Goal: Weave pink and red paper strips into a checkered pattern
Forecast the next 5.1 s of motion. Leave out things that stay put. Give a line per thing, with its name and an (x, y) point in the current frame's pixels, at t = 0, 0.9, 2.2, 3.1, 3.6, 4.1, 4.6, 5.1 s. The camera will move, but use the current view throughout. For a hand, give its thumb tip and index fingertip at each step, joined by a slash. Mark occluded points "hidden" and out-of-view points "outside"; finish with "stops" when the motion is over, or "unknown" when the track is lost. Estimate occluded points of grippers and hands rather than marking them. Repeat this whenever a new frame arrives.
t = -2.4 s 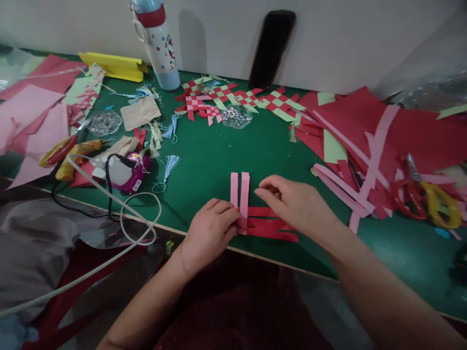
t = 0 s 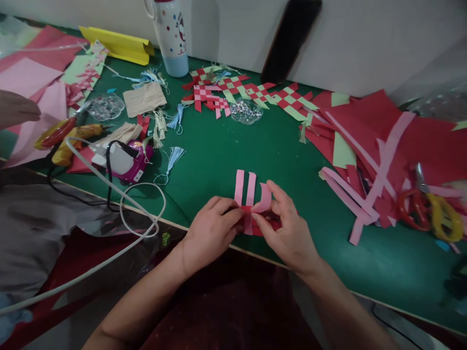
pink and red paper weave: (252, 212) (251, 212) (260, 217) (257, 217) (257, 216) (249, 206) (259, 216) (257, 215)
left hand: (238, 221)/(247, 217) (246, 236)/(247, 230) (249, 236)/(251, 233) (244, 234)/(249, 233) (241, 233)/(244, 232) (243, 230)/(248, 233) (245, 230)/(248, 230) (246, 234)/(251, 227)
right hand: (257, 212)/(265, 182) (260, 217)/(270, 186) (281, 214)/(279, 216) (247, 181)/(247, 177) (308, 200)/(303, 191) (261, 224)/(248, 216) (325, 218)/(312, 208) (270, 237)/(264, 219)

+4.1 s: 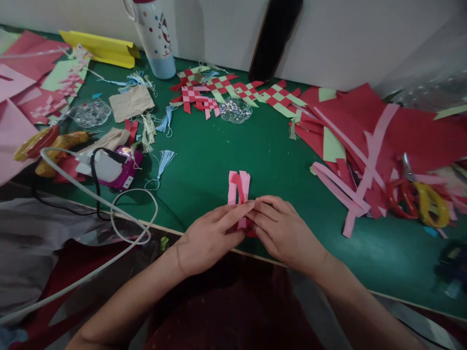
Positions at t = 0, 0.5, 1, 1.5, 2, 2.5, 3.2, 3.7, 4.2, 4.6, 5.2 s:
pink and red paper weave: (242, 206) (253, 216) (251, 215) (251, 216) (250, 215) (251, 216) (250, 214) (250, 215) (250, 211) (246, 215) (251, 217)
left hand: (237, 231)/(242, 233) (239, 231)/(242, 231) (241, 235)/(246, 227) (240, 237)/(245, 225) (241, 250)/(253, 219) (240, 253)/(249, 230) (238, 264)/(251, 233) (233, 206)/(246, 196) (229, 205)/(247, 195) (235, 204)/(249, 192) (248, 243)/(249, 198)
right hand: (255, 223)/(243, 216) (316, 214)/(304, 205) (265, 236)/(258, 218) (274, 243)/(265, 227) (270, 255)/(261, 236) (274, 254)/(264, 236) (261, 249)/(254, 221) (266, 247)/(257, 222) (245, 258)/(233, 228) (252, 249)/(248, 211) (263, 246)/(260, 211)

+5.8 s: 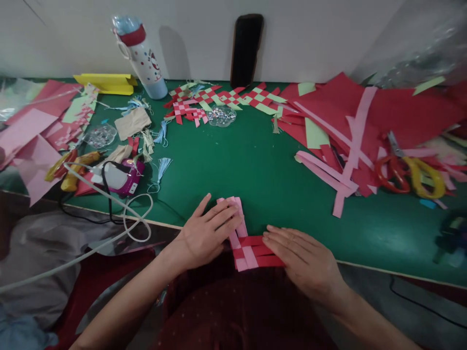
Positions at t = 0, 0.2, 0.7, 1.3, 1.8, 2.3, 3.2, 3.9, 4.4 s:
pink and red paper weave: (248, 245) (259, 224) (259, 199) (251, 203) (243, 202) (246, 209) (246, 200) (251, 203) (253, 205)
left hand: (227, 240)/(243, 217) (248, 229)/(257, 210) (256, 199)/(253, 209) (248, 201)/(244, 197) (227, 193)/(225, 182) (235, 233)/(239, 213) (252, 249)/(244, 214) (253, 250)/(248, 213) (249, 249)/(248, 213)
right hand: (287, 248)/(261, 240) (287, 226)/(268, 220) (268, 205)/(260, 203) (251, 215)/(258, 221) (265, 200)/(267, 200) (261, 192)/(258, 191) (266, 237)/(257, 213) (329, 169)/(322, 157) (324, 158)/(320, 150)

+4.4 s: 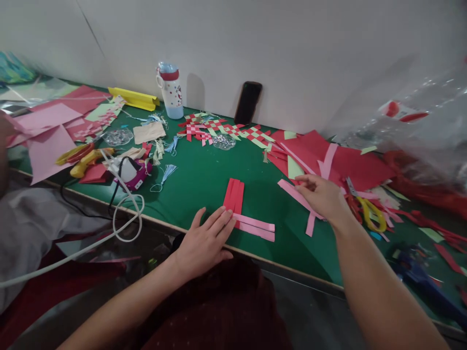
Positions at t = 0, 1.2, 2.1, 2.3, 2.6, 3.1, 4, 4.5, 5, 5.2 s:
folded pink paper strip: (298, 195) (344, 210) (267, 313) (271, 318) (270, 276) (262, 180) (240, 172) (255, 163) (251, 165) (248, 166)
left hand: (233, 255)/(236, 221) (244, 267)/(242, 238) (240, 286)/(250, 263) (243, 280)/(245, 274) (240, 266)/(237, 259) (228, 182)/(224, 185) (216, 192)/(218, 185) (235, 221)/(238, 215) (226, 182)/(227, 179) (227, 183)/(227, 179)
right hand: (298, 186)/(296, 180) (357, 194)/(349, 182) (238, 273)/(237, 237) (242, 283)/(235, 244) (248, 269)/(237, 247) (242, 200)/(239, 181) (241, 174)/(242, 180) (259, 164)/(259, 169) (253, 164)/(253, 171) (248, 168)/(248, 173)

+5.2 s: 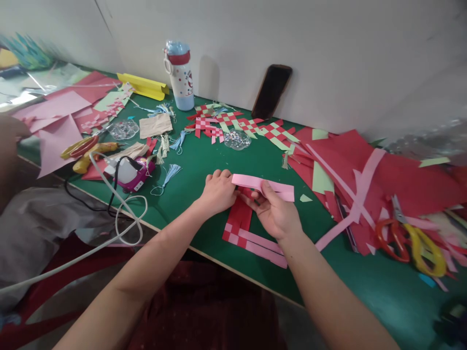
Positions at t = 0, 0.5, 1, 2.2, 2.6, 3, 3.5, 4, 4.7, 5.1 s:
pink and red paper weave: (244, 228) (244, 228) (243, 227) (246, 233) (245, 234) (244, 233) (244, 231) (243, 230) (243, 231) (246, 238)
folded pink paper strip: (263, 186) (262, 186) (262, 187) (267, 185) (264, 196) (261, 199) (265, 196) (270, 195) (265, 194) (262, 198)
left hand: (235, 190)/(235, 185) (236, 190)/(237, 185) (233, 190)/(239, 185) (227, 208)/(232, 208) (225, 206)/(231, 206) (225, 206)/(229, 198) (224, 207)/(230, 204) (224, 207)/(228, 208) stops
right hand: (262, 180)/(262, 184) (258, 182)/(261, 185) (259, 183)/(261, 185) (262, 180)/(266, 181) (259, 191)/(260, 194) (260, 194)/(260, 193) (263, 191)/(262, 189) (268, 189)/(267, 188) (260, 190)/(261, 189) (258, 193)/(259, 194)

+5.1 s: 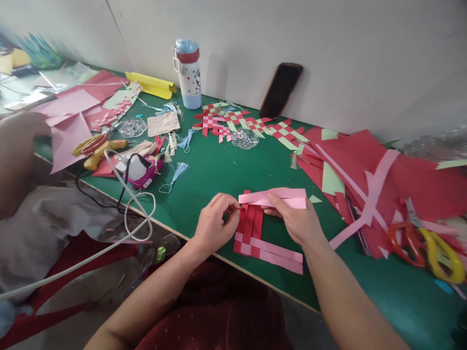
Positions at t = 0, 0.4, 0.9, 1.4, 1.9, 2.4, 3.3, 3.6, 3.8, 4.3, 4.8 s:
pink and red paper weave: (256, 238) (257, 238) (255, 238) (256, 238) (249, 225) (250, 228) (257, 232) (258, 232) stops
folded pink paper strip: (272, 198) (272, 200) (274, 218) (268, 224) (248, 227) (249, 229) (266, 236) (268, 237) (267, 237) (268, 238) (271, 239)
left hand: (234, 209)/(238, 209) (246, 256)/(249, 255) (245, 254)/(246, 253) (243, 256)/(247, 252) (235, 269)/(242, 249) (235, 267)/(242, 249) (241, 262)/(246, 246) (262, 262)/(257, 242) (253, 242)/(254, 230) (241, 234)/(253, 227) (249, 235)/(254, 235)
right hand: (268, 192)/(269, 194) (266, 195)/(265, 199) (269, 213)/(268, 220) (320, 218)/(329, 203) (255, 243)/(245, 227) (258, 248)/(248, 234) (279, 261)/(272, 243) (283, 251)/(275, 233) (284, 249)/(276, 233) (283, 241)/(283, 247) (277, 255)/(265, 249)

